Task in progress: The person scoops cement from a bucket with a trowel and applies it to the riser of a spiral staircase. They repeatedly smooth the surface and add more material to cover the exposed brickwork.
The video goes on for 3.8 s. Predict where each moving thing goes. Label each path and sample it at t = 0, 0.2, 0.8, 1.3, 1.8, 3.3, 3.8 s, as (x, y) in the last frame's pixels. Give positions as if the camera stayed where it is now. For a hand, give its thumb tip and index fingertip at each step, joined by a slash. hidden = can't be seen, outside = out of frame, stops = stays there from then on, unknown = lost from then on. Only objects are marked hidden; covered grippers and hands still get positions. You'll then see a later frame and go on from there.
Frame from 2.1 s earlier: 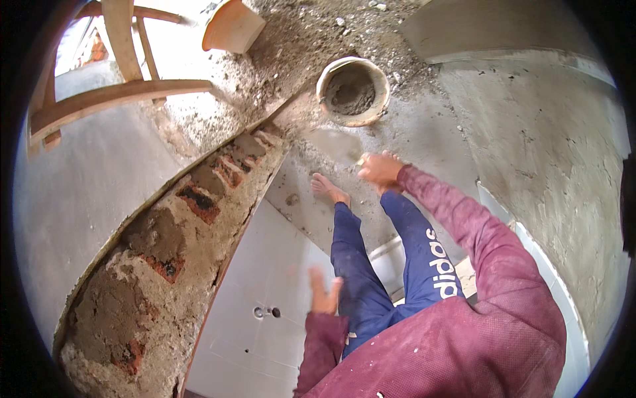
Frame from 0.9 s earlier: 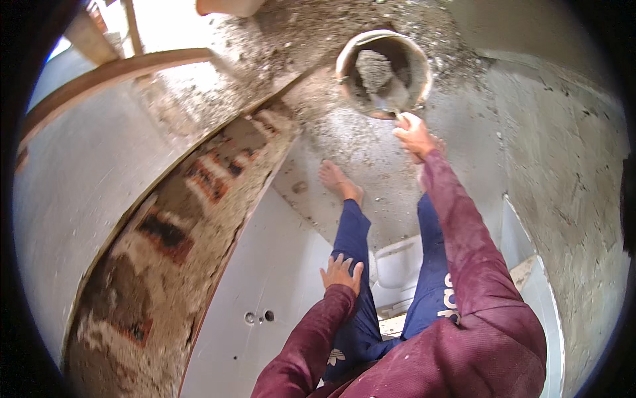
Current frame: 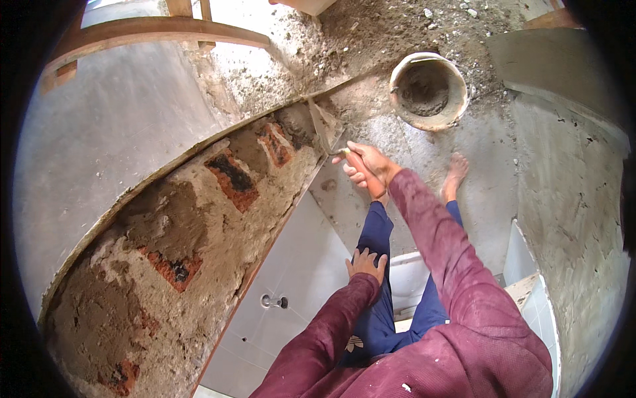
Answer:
steel trowel with orange-brown handle: (327, 144) (316, 145) (298, 206) (297, 172) (443, 109) (440, 139) (331, 158)
right hand: (349, 148)/(339, 163) (336, 143)/(330, 166) (327, 207)/(330, 234) (323, 173)/(321, 196) (460, 143)/(462, 135) (427, 184)/(433, 167) (351, 175)/(340, 180)

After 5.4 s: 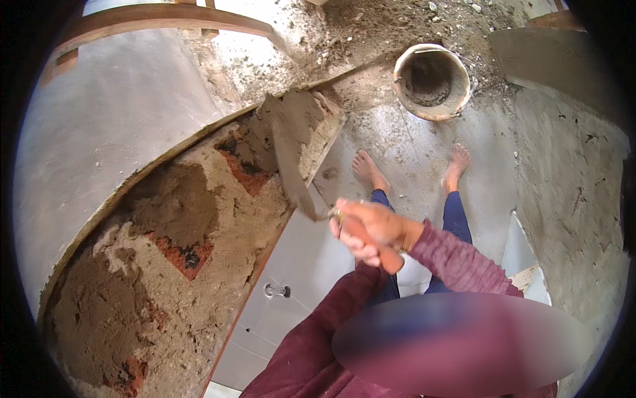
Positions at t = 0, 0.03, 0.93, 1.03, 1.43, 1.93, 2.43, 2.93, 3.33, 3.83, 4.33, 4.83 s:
steel trowel with orange-brown handle: (309, 206) (303, 218) (333, 179) (318, 173) (268, 218) (315, 133) (278, 239) (311, 137) (274, 263) (283, 242) (323, 183) (312, 158)
right hand: (340, 204)/(337, 239) (339, 213)/(337, 247) (366, 166)/(358, 197) (351, 163)/(345, 194) (318, 225)/(317, 255) (340, 127)/(339, 158) (328, 236)/(330, 246) (331, 138)/(332, 162) (336, 254)/(330, 277) (335, 231)/(338, 266) (359, 175)/(367, 206) (342, 155)/(339, 185)

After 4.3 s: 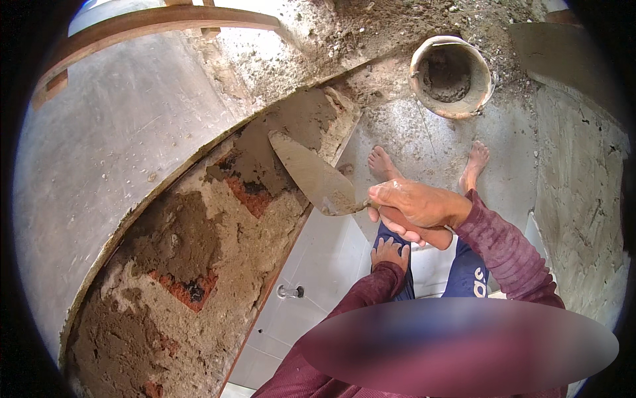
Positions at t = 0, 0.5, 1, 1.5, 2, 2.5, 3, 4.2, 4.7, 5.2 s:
steel trowel with orange-brown handle: (335, 196) (323, 166) (313, 189) (312, 156) (332, 258) (474, 79) (445, 95) (377, 117) (335, 132) (460, 87)
left hand: (407, 248)/(398, 244) (405, 247)/(397, 244) (404, 248)/(396, 244) (404, 248)/(396, 244) (405, 244)/(399, 240) (403, 252)/(395, 248) (401, 253)/(394, 249) (392, 255)/(386, 249) (394, 254)/(389, 248) (393, 252)/(386, 244)
right hand: (373, 189)/(381, 219) (355, 163)/(352, 196) (350, 205)/(349, 223) (338, 154)/(335, 185) (386, 270)/(384, 276) (476, 102)/(476, 101) (442, 112)/(444, 113) (367, 149)/(365, 145) (357, 135)/(350, 154) (476, 125)/(478, 121)

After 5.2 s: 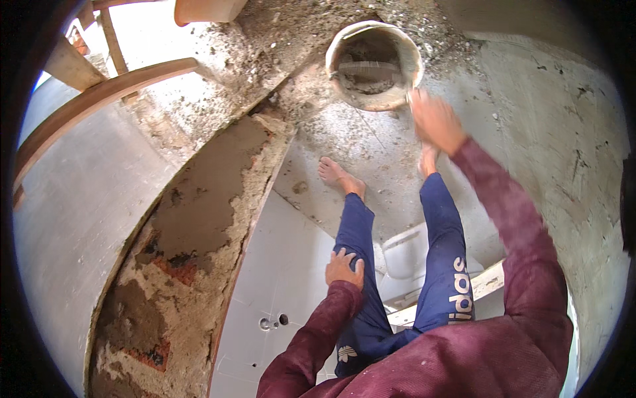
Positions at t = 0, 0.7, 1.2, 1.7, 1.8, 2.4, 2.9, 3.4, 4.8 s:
steel trowel with orange-brown handle: (386, 74) (378, 83) (377, 94) (330, 100) (302, 110) (374, 36) (370, 38) (385, 88) (293, 95)
off-white cement bucket: (374, 66) (374, 66) (374, 66) (374, 66) (374, 66) (374, 66) (373, 63) (379, 69) (359, 69)
left hand: (360, 262)/(353, 255) (246, 282)/(235, 274) (237, 252)/(220, 241) (238, 260)/(215, 252) (243, 271)/(217, 272) (315, 109)/(322, 100) (309, 81)/(335, 73) (342, 77)/(341, 65) (235, 302)/(210, 306)
right hand: (413, 111)/(415, 105) (384, 104)/(390, 105) (395, 120)/(390, 114) (341, 141)/(339, 126) (319, 141)/(319, 128) (408, 53)/(409, 50) (400, 59)/(401, 52) (403, 99)/(412, 102) (307, 128)/(305, 121)

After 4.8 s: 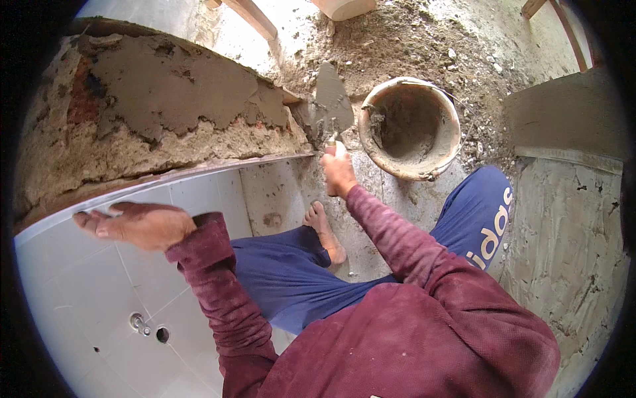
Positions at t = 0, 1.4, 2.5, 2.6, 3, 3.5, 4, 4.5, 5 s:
steel trowel with orange-brown handle: (334, 117) (329, 87) (304, 152) (321, 130) (347, 176) (395, 150) (432, 130) (451, 180) (427, 172)
off-white cement bucket: (409, 128) (409, 128) (409, 128) (409, 128) (409, 128) (411, 120) (421, 120) (430, 152) (430, 143)
left hand: (99, 234)/(80, 220) (114, 216)/(83, 208) (116, 216)/(79, 204) (115, 212)/(81, 202) (133, 211)/(113, 198) (325, 122)/(347, 130) (369, 111)/(377, 110) (396, 145)/(399, 130) (390, 136)/(395, 122)
right hand: (325, 157)/(326, 151) (344, 119)/(345, 113) (331, 150)/(326, 167) (327, 137)/(322, 150) (366, 186)/(364, 193) (406, 135)/(406, 131) (442, 154)/(445, 153) (453, 190)/(457, 187) (427, 196)/(426, 191)

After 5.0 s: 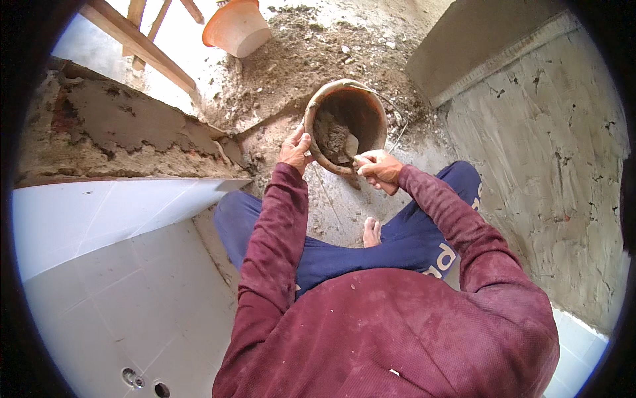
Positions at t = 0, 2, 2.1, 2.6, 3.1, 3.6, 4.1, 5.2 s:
steel trowel with orange-brown handle: (350, 151) (232, 161) (232, 161) (252, 168) (239, 171) (265, 185) (258, 210) (249, 143)
off-white cement bucket: (345, 128) (323, 122) stops
left hand: (307, 135)/(308, 123) (77, 217)/(42, 221) (77, 219)/(42, 219) (79, 211)/(47, 228) (92, 204)/(61, 230) (82, 219)/(45, 223) (81, 225)/(48, 222) (92, 227)/(73, 221)
right hand: (359, 171)/(357, 170) (246, 160)/(243, 173) (244, 160)/(242, 173) (269, 168)/(268, 181) (251, 169)/(253, 187) (278, 179)/(278, 195) (279, 199)/(286, 220) (268, 159)/(269, 151)

